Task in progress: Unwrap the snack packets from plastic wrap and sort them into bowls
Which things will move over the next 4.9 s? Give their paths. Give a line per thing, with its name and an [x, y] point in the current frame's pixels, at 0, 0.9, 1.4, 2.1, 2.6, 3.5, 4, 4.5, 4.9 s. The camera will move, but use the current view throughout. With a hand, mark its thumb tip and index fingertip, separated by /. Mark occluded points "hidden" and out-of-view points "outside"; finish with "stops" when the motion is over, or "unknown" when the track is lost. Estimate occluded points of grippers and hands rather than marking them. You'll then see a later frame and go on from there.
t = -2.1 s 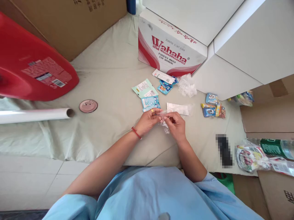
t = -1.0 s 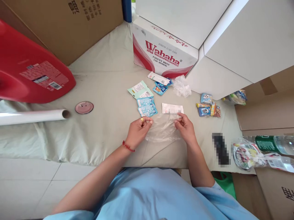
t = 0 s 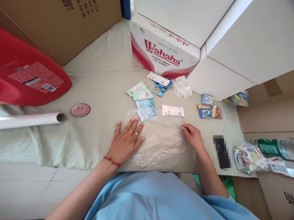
clear plastic wrap sheet: [156, 139] [141, 145] stops
pale green snack packet: [139, 92] [152, 87] [148, 135] [145, 137] stops
blue cracker packet: hidden hidden hidden [165, 83] [164, 83] [152, 131] [152, 129] [152, 130] [147, 130]
long white sachet: [158, 78] [158, 78] [158, 78] [147, 87] [148, 94] stops
left hand: [142, 137]/[145, 124] [144, 138]/[146, 125] [132, 130]/[137, 119] [134, 129]/[136, 118] [134, 130]/[136, 118] [134, 130]/[137, 117] [134, 130]/[137, 118] [130, 135]/[138, 125] [133, 132]/[139, 123]
right hand: [182, 127]/[181, 128] [160, 91]/[162, 91] [151, 148]/[149, 143] [155, 96]/[153, 94] [168, 86]/[166, 77] [154, 140]/[148, 135] [155, 142]/[147, 138] [166, 158]/[160, 154] [148, 139]/[143, 130]

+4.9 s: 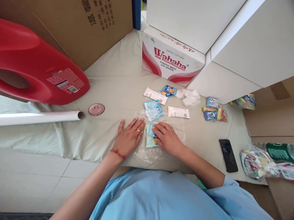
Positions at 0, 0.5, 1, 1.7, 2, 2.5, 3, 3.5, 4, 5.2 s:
clear plastic wrap sheet: [157, 142] [157, 142] [157, 142] [157, 142] [157, 142] [157, 142] [157, 133] [153, 128] [159, 129] [149, 129]
pale green snack packet: [153, 136] [157, 134] [155, 134] [154, 130] [154, 131] [157, 132] [157, 132] [157, 132] [160, 132] [156, 131]
blue cracker packet: [154, 130] [158, 131] [158, 132] [157, 129] [157, 130] [159, 130] [158, 129] [158, 129] [162, 128] [158, 128]
left hand: [141, 131]/[146, 123] [141, 132]/[147, 123] [145, 134]/[147, 122] [145, 133]/[147, 122] [145, 134]/[147, 122] [135, 135]/[141, 126] [131, 149]/[137, 150] [132, 128]/[133, 126] [154, 133]/[161, 127] [127, 122]/[130, 118]
right hand: [154, 138]/[150, 130] [158, 141]/[154, 132] [157, 140]/[154, 134] [156, 138]/[153, 127] [156, 139]/[152, 125] [161, 142]/[159, 130] [174, 154]/[168, 153] [169, 126]/[169, 128] [172, 126]/[171, 128] [163, 138]/[152, 135]

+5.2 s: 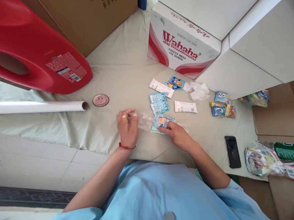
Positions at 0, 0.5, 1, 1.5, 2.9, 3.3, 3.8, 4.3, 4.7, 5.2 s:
clear plastic wrap sheet: [158, 123] [166, 125] [170, 124] [166, 124] [166, 131] [204, 120] [223, 101] [225, 101] stops
pale green snack packet: [162, 125] [162, 126] [165, 123] [165, 124] [166, 130] [204, 120] [223, 101] [225, 101] stops
clear plastic wrap sheet: [200, 93] [200, 93] [200, 93] [200, 93] [200, 93] [200, 93] [200, 93] [200, 93] [200, 93] [180, 119]
left hand: [133, 115]/[136, 111] [151, 123]/[150, 125] [164, 135]/[168, 124] [164, 134]/[170, 123] [166, 132]/[162, 126] [169, 125]/[166, 120] [168, 126]/[168, 123] [167, 127]/[170, 125] [168, 127]/[170, 125] [169, 124]/[169, 121]
right hand: [169, 132]/[158, 129] [164, 132]/[156, 130] [184, 124]/[183, 118] [173, 121]/[177, 123] [176, 128]/[171, 125] [210, 120]/[208, 118] [228, 103]/[229, 103] [233, 101]/[232, 97] [203, 97]/[203, 96] [188, 118]/[186, 120]

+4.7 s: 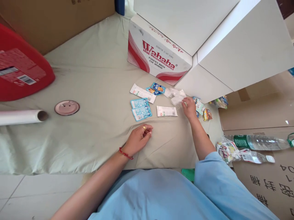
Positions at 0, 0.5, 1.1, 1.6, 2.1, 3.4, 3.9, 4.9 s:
clear plastic wrap sheet: [179, 98] [162, 124] [153, 117] [158, 122] [157, 127] [156, 123] [152, 126] [148, 130]
left hand: [151, 133]/[153, 131] [152, 130]/[152, 127] [150, 113]/[146, 115] [155, 117]/[149, 120] [157, 119]/[152, 121] [139, 102]/[142, 109] [138, 101]/[141, 108] [141, 108]/[136, 104]
right hand: [182, 102]/[182, 102] [169, 123]/[168, 124] [173, 116]/[164, 115] [169, 116]/[167, 118] [168, 118]/[168, 118] [182, 114]/[182, 114] [170, 115]/[173, 111] [171, 122]/[169, 123]

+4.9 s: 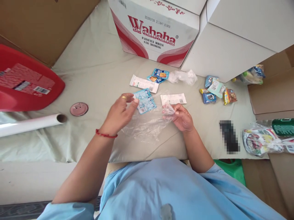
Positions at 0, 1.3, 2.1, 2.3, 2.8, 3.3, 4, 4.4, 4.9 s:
clear plastic wrap sheet: [149, 122] [149, 131] [143, 128] [142, 129] [140, 133] [127, 136] [134, 137] [128, 141] [118, 144]
light blue snack packets: [145, 101] [145, 101] [145, 101] [145, 101] [145, 101] [145, 101] [145, 101] [145, 101] [145, 107]
left hand: [137, 100]/[134, 97] [135, 119]/[133, 125] unknown
right hand: [175, 112]/[174, 113] [161, 116]/[164, 111] [170, 107]/[172, 110] [169, 107]/[171, 111] [171, 105]/[171, 107] [161, 141]/[165, 139] [175, 135]/[177, 131] [170, 110]/[168, 112] [148, 108]/[143, 95]

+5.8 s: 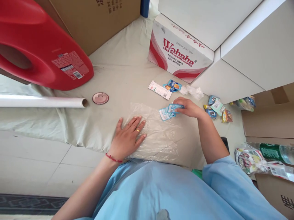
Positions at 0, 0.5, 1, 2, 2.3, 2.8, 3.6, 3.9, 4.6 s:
clear plastic wrap sheet: [156, 133] [156, 133] [156, 133] [156, 133] [156, 133] [156, 133] [158, 124] [161, 124] [149, 115]
light blue snack packets: [171, 111] [177, 111] [201, 103] [155, 123] [162, 117] [154, 122] stops
left hand: [144, 134]/[146, 121] [144, 133]/[146, 122] [149, 123]/[150, 114] [149, 122]/[150, 112] [148, 122]/[150, 111] [146, 121]/[148, 110] [141, 118]/[142, 109] [136, 118]/[139, 111] [132, 118]/[132, 123]
right hand: [175, 110]/[172, 107] [178, 112]/[178, 110] [194, 105]/[195, 103] [160, 126]/[155, 123] [164, 120]/[158, 112] [158, 118]/[151, 113] [165, 150]/[162, 148] [168, 135]/[165, 136] [165, 115]/[166, 115]

